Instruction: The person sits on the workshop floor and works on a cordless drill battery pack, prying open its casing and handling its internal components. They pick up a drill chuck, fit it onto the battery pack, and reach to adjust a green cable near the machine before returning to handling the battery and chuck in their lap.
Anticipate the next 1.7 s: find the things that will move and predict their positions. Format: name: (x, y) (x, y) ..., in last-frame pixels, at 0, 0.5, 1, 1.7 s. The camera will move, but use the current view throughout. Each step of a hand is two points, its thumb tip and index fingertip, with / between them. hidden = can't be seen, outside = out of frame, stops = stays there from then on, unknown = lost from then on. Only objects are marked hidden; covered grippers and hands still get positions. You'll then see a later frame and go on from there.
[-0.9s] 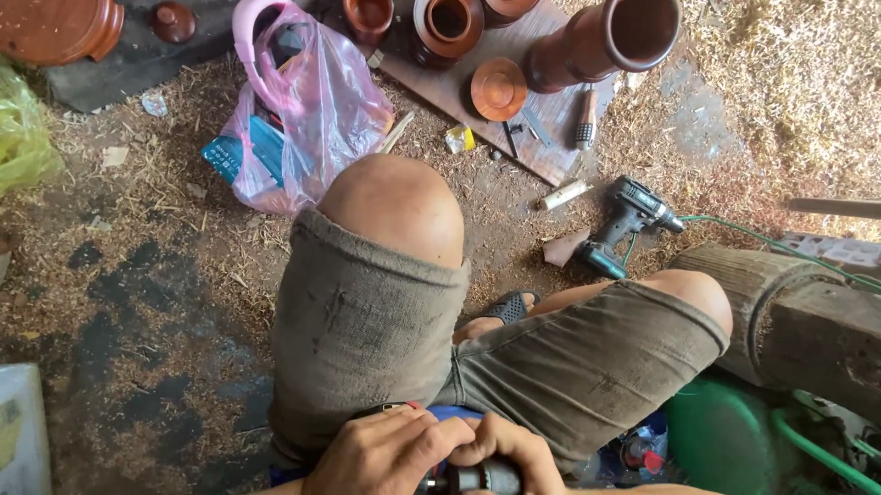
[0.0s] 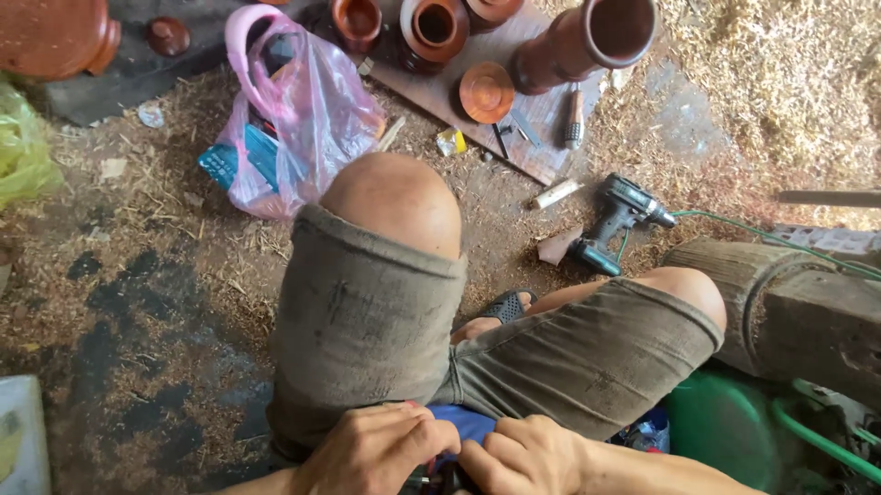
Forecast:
black metal drill chuck: (465, 484) (481, 477) stops
right hand: (480, 465)/(468, 441) (477, 485)/(474, 456) (469, 490)/(461, 432) (461, 485)/(468, 455)

